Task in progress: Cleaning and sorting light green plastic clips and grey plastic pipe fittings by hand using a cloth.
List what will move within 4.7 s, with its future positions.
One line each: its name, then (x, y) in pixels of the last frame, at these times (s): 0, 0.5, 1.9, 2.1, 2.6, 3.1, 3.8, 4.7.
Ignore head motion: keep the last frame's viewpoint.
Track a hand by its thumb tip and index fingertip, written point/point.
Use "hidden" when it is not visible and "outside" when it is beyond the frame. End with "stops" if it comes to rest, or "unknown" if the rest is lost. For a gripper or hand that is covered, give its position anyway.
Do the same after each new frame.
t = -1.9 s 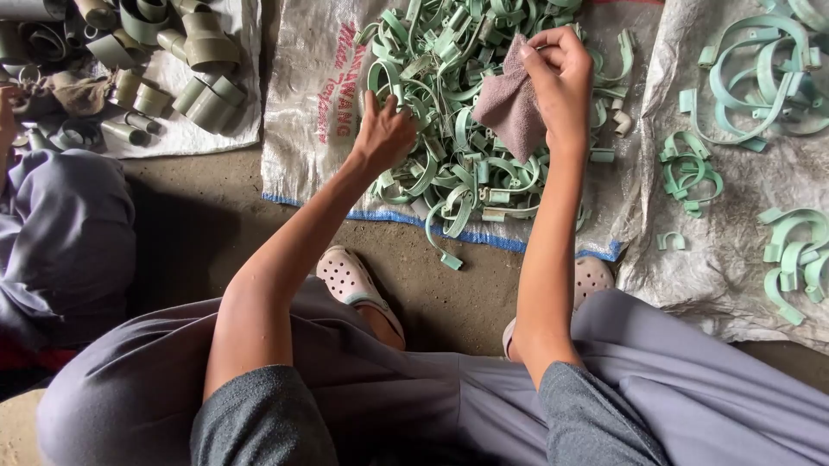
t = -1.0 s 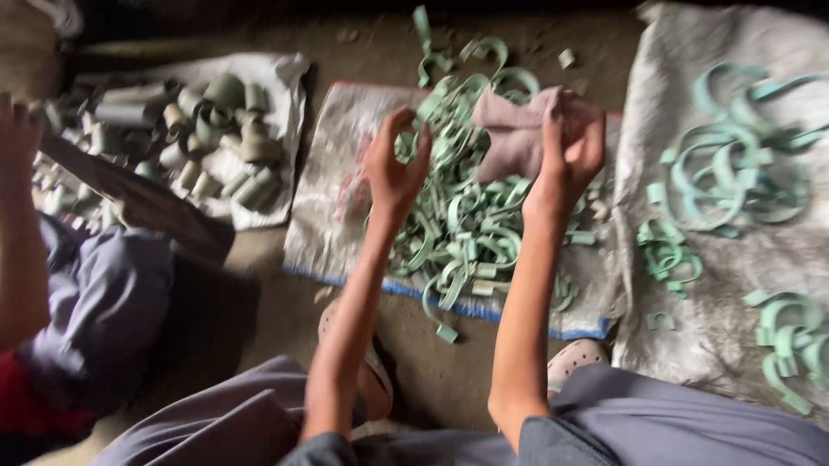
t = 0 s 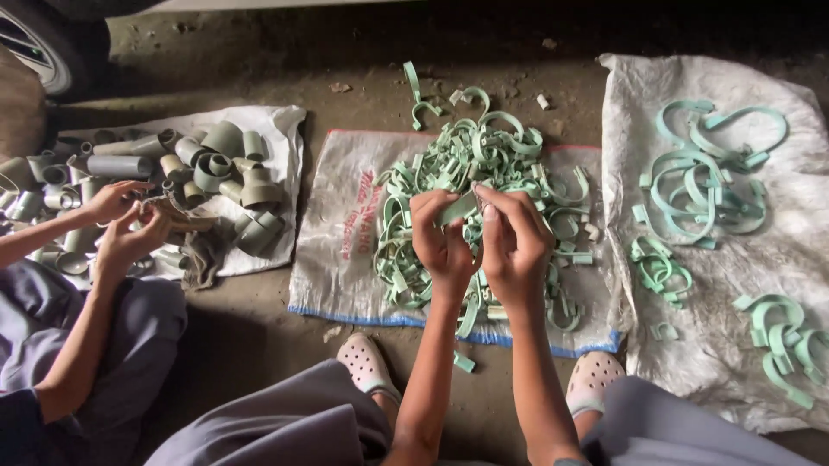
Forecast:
pink cloth: (479, 207) (485, 201) (493, 235) (491, 237) (506, 230) (508, 200) (495, 223) (509, 188)
light green curved plastic clip: (459, 207) (468, 202) (467, 211) (467, 212) (473, 210) (469, 203) (466, 205) (476, 163)
left hand: (457, 215)/(453, 196) (477, 203)/(472, 189) (474, 211)/(470, 198) (477, 210)/(471, 198) (485, 212)/(478, 196) (473, 209)/(469, 190) (480, 206)/(480, 190) (479, 198)/(476, 179)
right hand: (494, 204)/(475, 189) (493, 203)/(477, 192) (507, 186)/(485, 193) (503, 191)/(480, 200) (519, 189)/(496, 193) (509, 189)/(502, 194) (499, 190)/(498, 200) (509, 188)/(508, 181)

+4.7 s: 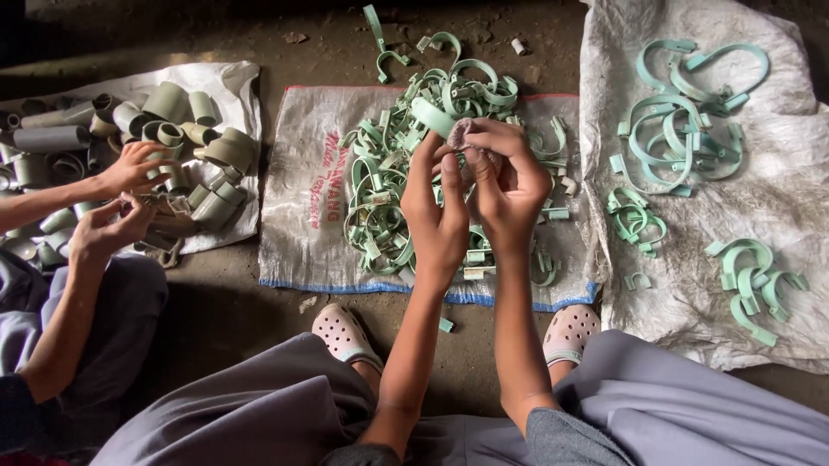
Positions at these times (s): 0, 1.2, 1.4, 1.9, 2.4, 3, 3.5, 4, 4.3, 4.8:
pink cloth: (469, 145) (485, 187) (470, 167) (456, 189) (462, 185) (470, 185) (477, 200) (466, 179) (465, 180) (457, 183)
light green curved plastic clip: (434, 118) (447, 127) (448, 137) (447, 127) (447, 132) (451, 141) (454, 150) (454, 141) (447, 148) (442, 148)
left hand: (439, 158)/(435, 137) (441, 157)/(428, 135) (450, 156)/(441, 134) (446, 156)/(449, 139) (450, 158)/(449, 141) (446, 166)/(449, 143) (453, 170)/(453, 151) (449, 172)/(453, 155) (448, 173)/(448, 156) (443, 175)/(443, 160)
right hand: (469, 145)/(467, 137) (489, 147)/(493, 142) (472, 145)/(474, 141) (463, 142)/(460, 149) (465, 137)/(459, 141) (472, 139)/(472, 140) (483, 145)/(477, 155) (460, 153)/(452, 166) (472, 150)/(452, 166) (461, 156)/(440, 177)

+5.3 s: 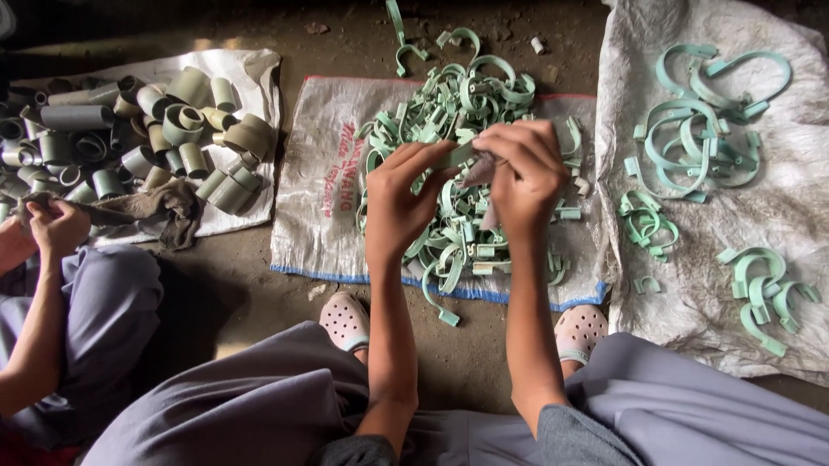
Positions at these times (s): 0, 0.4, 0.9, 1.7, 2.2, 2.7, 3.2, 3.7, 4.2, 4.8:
pink cloth: (483, 179) (527, 167) (495, 191) (483, 171) (487, 153) (494, 147) (494, 180) (481, 172) (488, 164) (487, 168)
light green curved plastic clip: (461, 149) (483, 156) (488, 132) (444, 136) (439, 133) (444, 134) (443, 140) stops
left hand: (460, 168)/(460, 148) (471, 173)/(470, 147) (454, 142)/(475, 115) (433, 138)/(437, 125) (434, 136)/(436, 126) (431, 142)/(439, 131) (421, 146)/(433, 134) (423, 151)/(431, 136) (430, 143)/(442, 133) (425, 144)/(434, 142)
right hand: (497, 134)/(477, 148) (545, 120)/(537, 126) (542, 128)/(538, 114) (482, 127)/(484, 129) (485, 122)/(483, 129) (492, 121)/(493, 130) (504, 128)/(503, 137) (477, 137)/(474, 145) (482, 134)/(478, 142) (498, 135)/(499, 127)

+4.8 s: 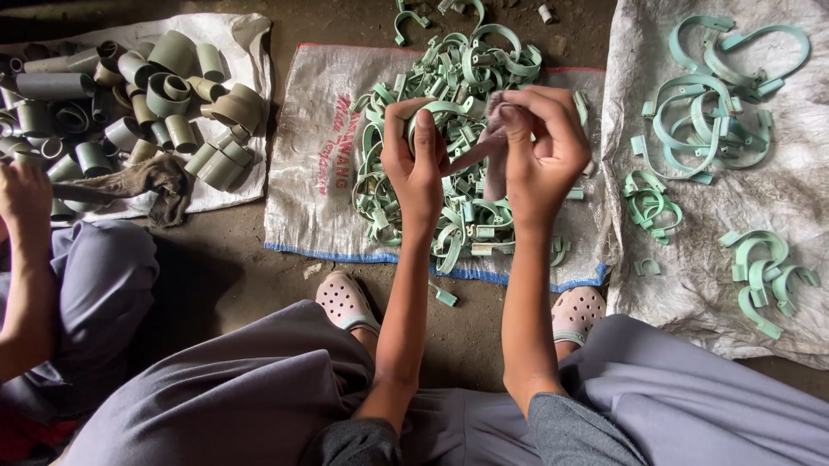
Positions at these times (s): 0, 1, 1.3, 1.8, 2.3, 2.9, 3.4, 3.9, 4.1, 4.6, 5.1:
pink cloth: (494, 142) (523, 132) (482, 184) (501, 170) (502, 133) (476, 136) (482, 117) (480, 108) (474, 123) (444, 135) (407, 109)
light green curved plastic clip: (440, 109) (448, 133) (464, 144) (442, 117) (448, 115) (438, 102) (442, 92) (437, 96) (432, 104) (408, 117) (362, 103)
left hand: (427, 116)/(436, 114) (420, 123)/(438, 129) (433, 123)/(457, 121) (430, 117)/(441, 118) (453, 118)/(458, 115) (435, 101)/(446, 95) (439, 91)/(448, 85) (446, 89)/(452, 87) (450, 92)/(447, 93) (422, 110)/(419, 122) (386, 98)/(389, 105)
right hand: (507, 106)/(508, 97) (538, 109)/(536, 108) (477, 126)/(471, 126) (505, 109)/(503, 102) (487, 107)/(482, 95) (478, 101)/(473, 90) (477, 80)/(480, 86) (480, 79)/(482, 89) (472, 86)/(475, 98) (455, 108)/(456, 111) (422, 90)/(414, 102)

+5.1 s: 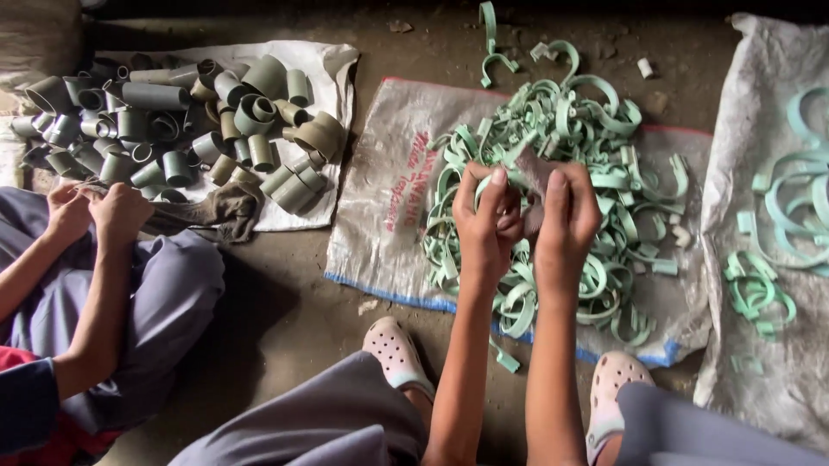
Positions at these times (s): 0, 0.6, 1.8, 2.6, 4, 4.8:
pink cloth: (534, 188) (503, 160) (544, 187) (435, 169) stops
light green curved plastic clip: (492, 183) (477, 162) (466, 154) (400, 157) (410, 166) (415, 165)
left hand: (526, 183)/(521, 187) (483, 156)/(484, 161) (472, 146)/(472, 154) (405, 149)/(406, 150) (414, 160)/(408, 159) (421, 161)/(410, 158)
right hand: (559, 173)/(541, 181) (525, 149)/(524, 151) (505, 246)/(510, 243) (431, 167)/(436, 179) (440, 168)/(439, 180) (443, 160)/(439, 169)

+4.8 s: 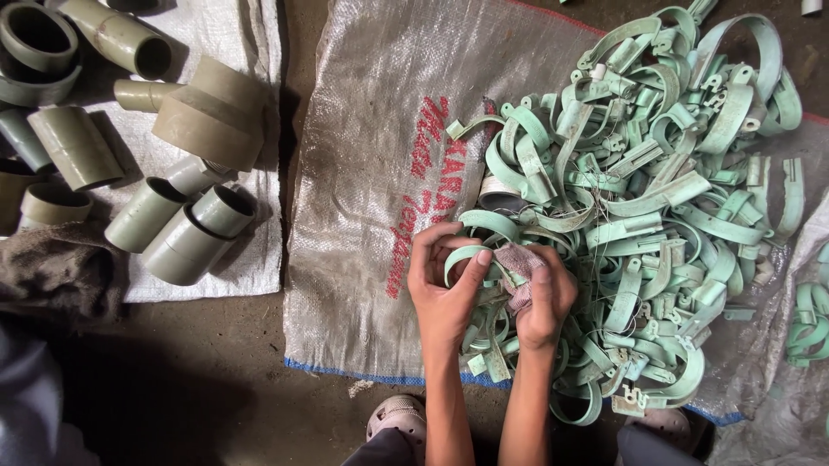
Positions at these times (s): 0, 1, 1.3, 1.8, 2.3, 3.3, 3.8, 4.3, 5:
pink cloth: (521, 272) (794, 433) outside outside hidden hidden hidden outside hidden
light green curved plastic clip: (471, 252) (811, 427) outside hidden hidden hidden hidden hidden hidden
left hand: (488, 251)/(455, 226) outside/(827, 375) outside unknown
right hand: (540, 263)/(515, 256) outside/(807, 371) outside unknown

